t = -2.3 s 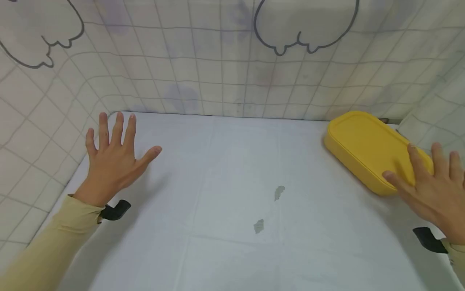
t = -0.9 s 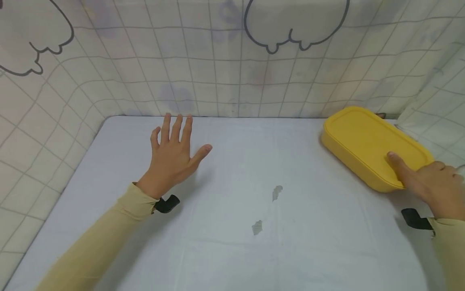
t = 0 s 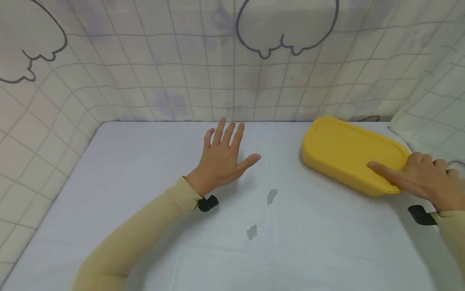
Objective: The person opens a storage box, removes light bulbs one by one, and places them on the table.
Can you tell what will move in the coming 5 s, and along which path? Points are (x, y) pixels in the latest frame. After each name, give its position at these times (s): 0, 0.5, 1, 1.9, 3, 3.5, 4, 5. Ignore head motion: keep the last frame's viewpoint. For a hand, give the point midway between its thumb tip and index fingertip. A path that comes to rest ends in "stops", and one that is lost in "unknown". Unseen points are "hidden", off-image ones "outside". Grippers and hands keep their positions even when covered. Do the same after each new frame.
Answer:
yellow storage box: (353, 162) (337, 171) (329, 177) (301, 183) (251, 196) (242, 201) (241, 204) (241, 207)
yellow box lid: (356, 153) (338, 163) (330, 170) (302, 178) (251, 192) (242, 197) stops
right hand: (388, 171) (371, 174) (359, 177) (331, 183) (285, 192) (277, 198) (278, 200) (285, 177)

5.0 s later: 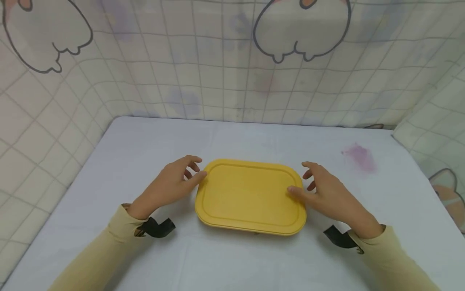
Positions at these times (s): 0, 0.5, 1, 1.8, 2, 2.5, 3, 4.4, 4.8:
yellow box lid: (251, 196) (251, 196) (250, 196) (249, 197) (249, 198) (249, 198) (249, 197) (254, 176) (255, 163)
left hand: (204, 167) (203, 179) (202, 181) (201, 183) (200, 184) (199, 184) (199, 182) (200, 164) (200, 152)
right hand: (293, 176) (297, 184) (298, 188) (297, 189) (297, 189) (297, 188) (297, 187) (304, 167) (305, 157)

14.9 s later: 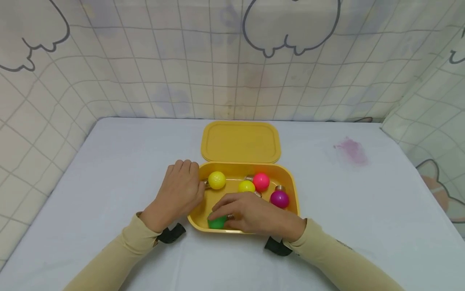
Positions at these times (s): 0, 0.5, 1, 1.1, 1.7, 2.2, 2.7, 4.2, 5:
green light bulb: (219, 220) (221, 219) (221, 218) (222, 218) (224, 218) (221, 213) (226, 206) (261, 171) (279, 153)
right hand: (216, 222) (218, 220) (220, 218) (220, 218) (222, 217) (220, 211) (225, 205) (261, 171) (279, 155)

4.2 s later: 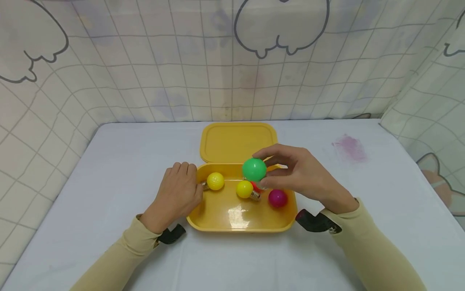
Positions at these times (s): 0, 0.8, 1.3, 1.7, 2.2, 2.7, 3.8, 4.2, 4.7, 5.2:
green light bulb: (255, 170) (274, 152) (288, 145) (294, 145) (295, 150) (297, 154) (299, 151) stops
right hand: (256, 170) (274, 154) (286, 146) (292, 147) (293, 151) (295, 154) (300, 147) (294, 145) (272, 155) (258, 182)

